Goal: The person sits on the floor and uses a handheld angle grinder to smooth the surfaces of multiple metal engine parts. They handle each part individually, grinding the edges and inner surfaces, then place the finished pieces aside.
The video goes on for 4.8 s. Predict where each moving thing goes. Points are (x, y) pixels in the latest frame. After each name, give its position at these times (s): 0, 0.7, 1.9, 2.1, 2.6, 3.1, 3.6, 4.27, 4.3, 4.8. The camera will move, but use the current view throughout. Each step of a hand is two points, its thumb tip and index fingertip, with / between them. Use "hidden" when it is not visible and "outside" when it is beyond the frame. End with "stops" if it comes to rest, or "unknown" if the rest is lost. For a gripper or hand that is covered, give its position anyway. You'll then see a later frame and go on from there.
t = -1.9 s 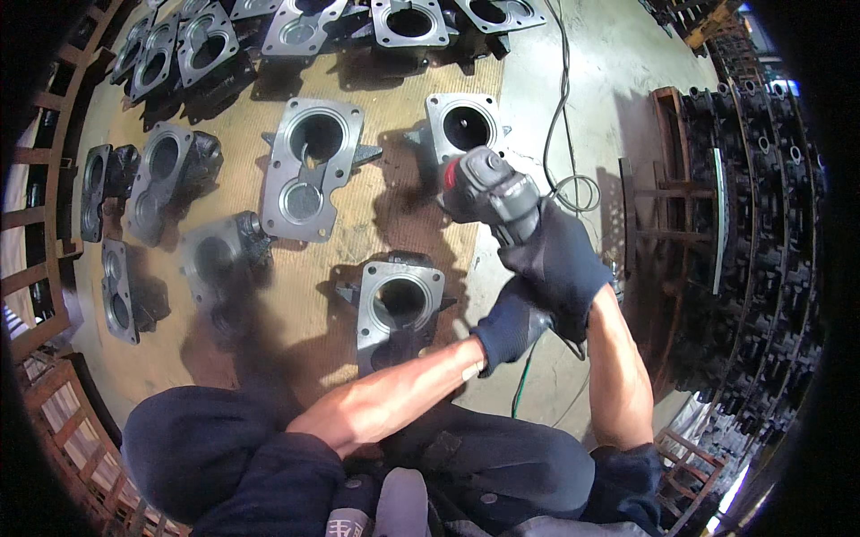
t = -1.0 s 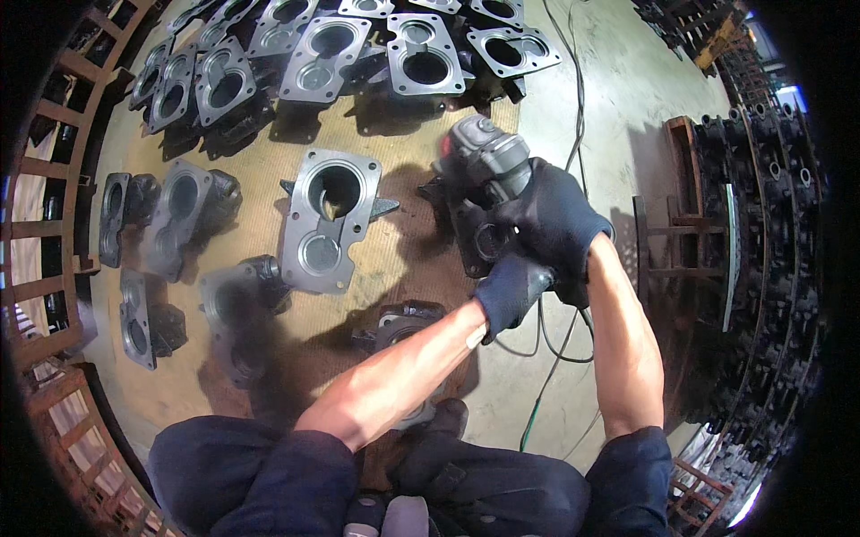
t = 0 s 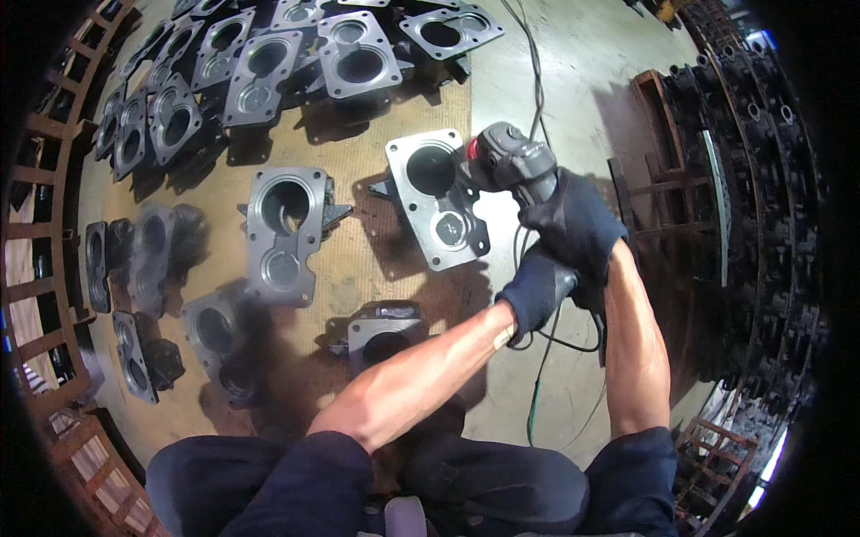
gray angle grinder with red wheel: (532, 179) (514, 169) (514, 289) (488, 285) (492, 289) (490, 286) (531, 287) (592, 326) (590, 328) (533, 361)
machined metal engine casting: (386, 352) (386, 352) (386, 352) (386, 352) (386, 352) (386, 352) (386, 352) (392, 368) (391, 368) (383, 371)
left hand: (588, 274)/(587, 258) (575, 263)/(578, 242) (561, 368)/(564, 341) (544, 348)/(554, 328) (552, 362)/(558, 336) (550, 354)/(555, 332) (574, 379)/(573, 358) (388, 316)/(399, 300) (388, 315)/(399, 299) (481, 419)/(469, 412)
right hand: (530, 220)/(540, 196) (516, 211)/(529, 191) (509, 333)/(527, 300) (493, 332)/(509, 294) (498, 335)/(513, 299) (496, 331)/(513, 295) (518, 331)/(537, 300) (570, 352)/(578, 329) (569, 356)/(577, 333) (525, 395)/(537, 362)

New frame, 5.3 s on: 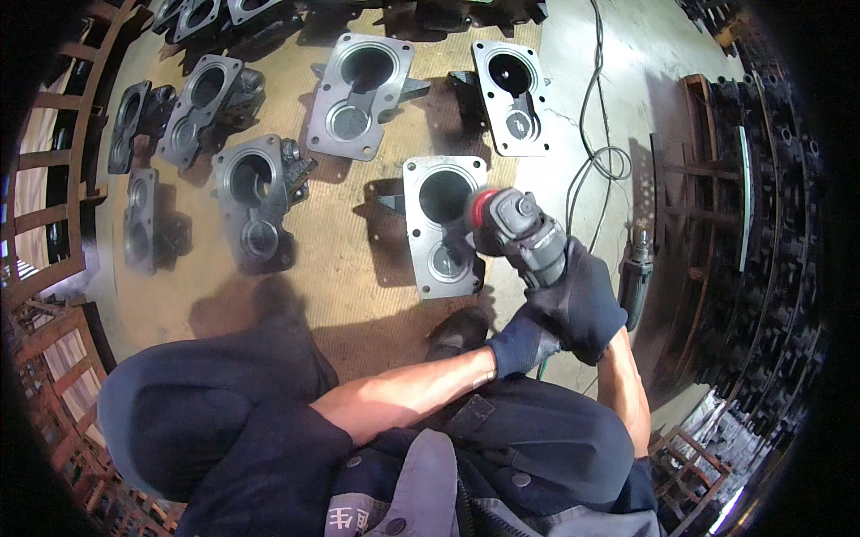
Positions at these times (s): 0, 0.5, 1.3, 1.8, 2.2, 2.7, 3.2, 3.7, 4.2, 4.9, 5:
gray angle grinder with red wheel: (539, 254) (489, 205) (483, 248) (494, 260) (519, 318) (502, 324) (551, 225) (539, 322) (527, 320) (466, 111) (462, 121)
left hand: (582, 334)/(586, 302) (552, 275)/(558, 248) (545, 320)/(550, 293) (550, 335)/(553, 306) (564, 384)/(568, 355) (550, 384)/(552, 358) (584, 307)/(592, 286) (562, 387)/(569, 362) (562, 382)/(570, 351) (539, 179)/(539, 159) (535, 184)/(536, 165)
right hand: (539, 287)/(552, 256) (496, 247)/(509, 210) (491, 291)/(500, 253) (492, 305)/(509, 266) (518, 354)/(530, 311) (506, 360)/(514, 315) (543, 269)/(556, 237) (531, 354)/(548, 310) (521, 356)/(538, 311) (469, 152)/(478, 124) (466, 158)/(473, 129)

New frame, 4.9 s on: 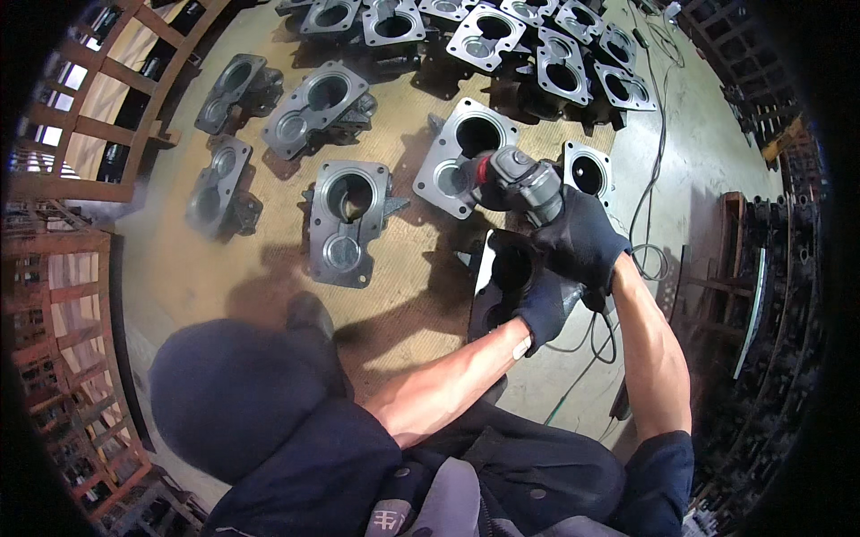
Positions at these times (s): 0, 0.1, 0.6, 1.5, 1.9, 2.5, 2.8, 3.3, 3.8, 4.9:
gray angle grinder with red wheel: (540, 196) (534, 204) (506, 214) (531, 136) (521, 147) (519, 147) (514, 179) (515, 154) (572, 178) (535, 248)
left hand: (583, 269)/(585, 251) (578, 272)/(582, 256) (565, 280)/(569, 263) (585, 208)/(586, 189) (575, 217)/(583, 205) (578, 226)/(584, 213) (564, 243)/(569, 227) (570, 216)/(573, 199) (607, 246)/(614, 232) (578, 299)/(587, 286)
right hand: (540, 235)/(550, 212) (536, 239)/(545, 215) (500, 240)/(513, 209) (522, 164)/(533, 147) (514, 173)/(526, 154) (521, 177)/(533, 154) (505, 199)/(512, 175) (512, 181)/(522, 157) (566, 199)/(570, 179) (533, 267)/(542, 240)

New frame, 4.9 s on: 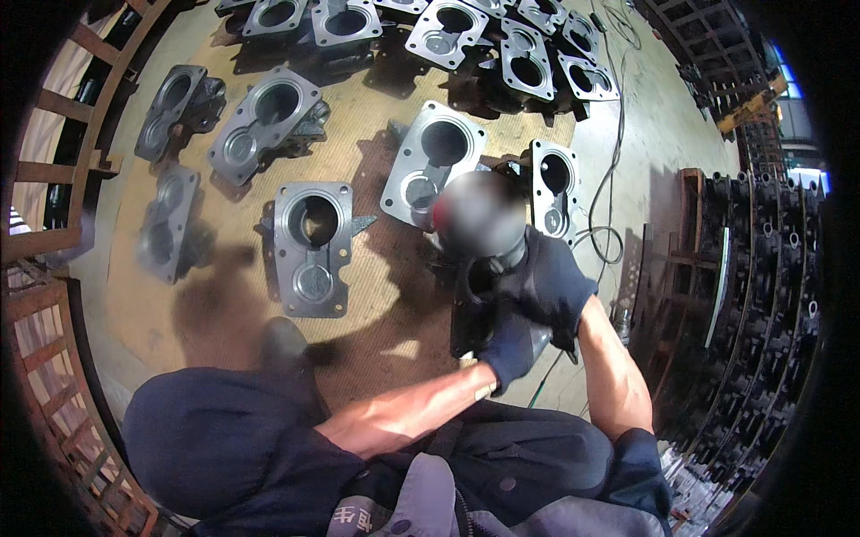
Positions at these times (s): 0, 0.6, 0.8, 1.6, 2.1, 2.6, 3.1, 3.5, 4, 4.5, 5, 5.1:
gray angle grinder with red wheel: (504, 250) (507, 209) (482, 248) (493, 241) (435, 250) (432, 226) (385, 200) (385, 186) (398, 191) (375, 181) (361, 227) (364, 188)
left hand: (550, 293)/(557, 278) (553, 278)/(558, 262) (519, 312)/(526, 297) (540, 303)/(542, 283) (506, 295)/(506, 273) (500, 275)/(505, 249) (482, 243)/(493, 223) (485, 249)/(486, 230) (494, 250)/(499, 229) (475, 246)/(474, 229) (469, 267)/(472, 243) (473, 249)/(473, 223)
right hand: (508, 274)/(513, 244) (507, 249)/(512, 224) (476, 290)/(490, 254) (487, 284)/(496, 248) (427, 294)/(435, 256) (423, 270)/(430, 231) (384, 246)/(387, 202) (384, 230)/(391, 190) (392, 236)/(398, 193) (380, 229)/(381, 187) (370, 274)/(368, 225) (369, 245)/(370, 198)

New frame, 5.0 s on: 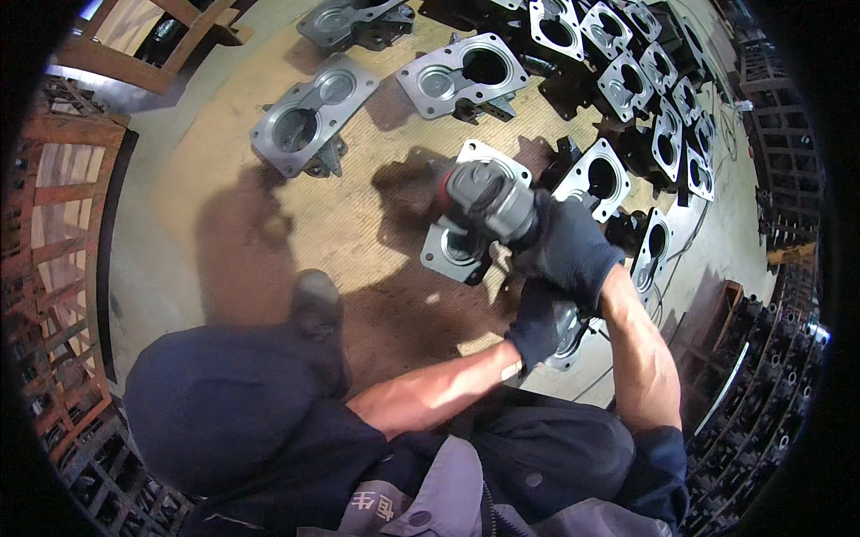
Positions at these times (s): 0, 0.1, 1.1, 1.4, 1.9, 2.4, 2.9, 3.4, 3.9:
gray angle grinder with red wheel: (512, 213) (527, 183) (516, 194) (513, 209) (519, 185) (525, 178) (489, 256) (497, 232) (493, 256)
left hand: (579, 287)/(584, 269) (583, 274)/(587, 253) (577, 270)/(586, 251) (588, 290)/(596, 270) (588, 272)/(593, 251) (594, 267)/(599, 251) (552, 311)/(556, 294) (571, 306)/(576, 293) (566, 316)/(570, 305)
right hand: (521, 259)/(529, 216) (532, 234)/(542, 195) (523, 239)/(529, 199) (528, 247)/(533, 203) (534, 237)/(539, 196) (540, 227)/(543, 187) (510, 287)/(504, 238) (511, 281)/(514, 235) (507, 306)/(513, 262)

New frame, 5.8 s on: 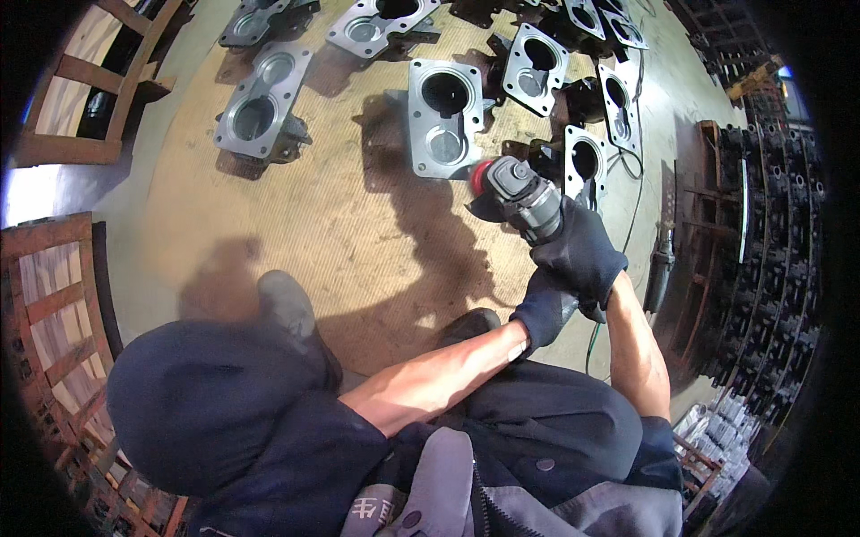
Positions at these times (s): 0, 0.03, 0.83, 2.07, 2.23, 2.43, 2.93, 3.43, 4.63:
gray angle grinder with red wheel: (536, 213) (534, 213) (519, 203) (506, 199) (522, 205) (488, 195) (489, 198) (519, 214) (529, 220)
left hand: (573, 266)/(583, 252) (571, 265)/(583, 250) (555, 251)/(568, 234) (553, 250)/(564, 238) (560, 255)/(570, 241) (546, 252)/(556, 235) (544, 255)/(556, 238) (557, 269)/(565, 252) (561, 266)/(564, 258)
right hand: (539, 249)/(542, 214) (538, 249)/(541, 213) (524, 242)/(535, 208) (509, 238)/(522, 200) (521, 245)/(535, 209) (500, 234)/(511, 197) (498, 239)/(509, 202) (518, 250)/(531, 217) (523, 248)/(535, 217)

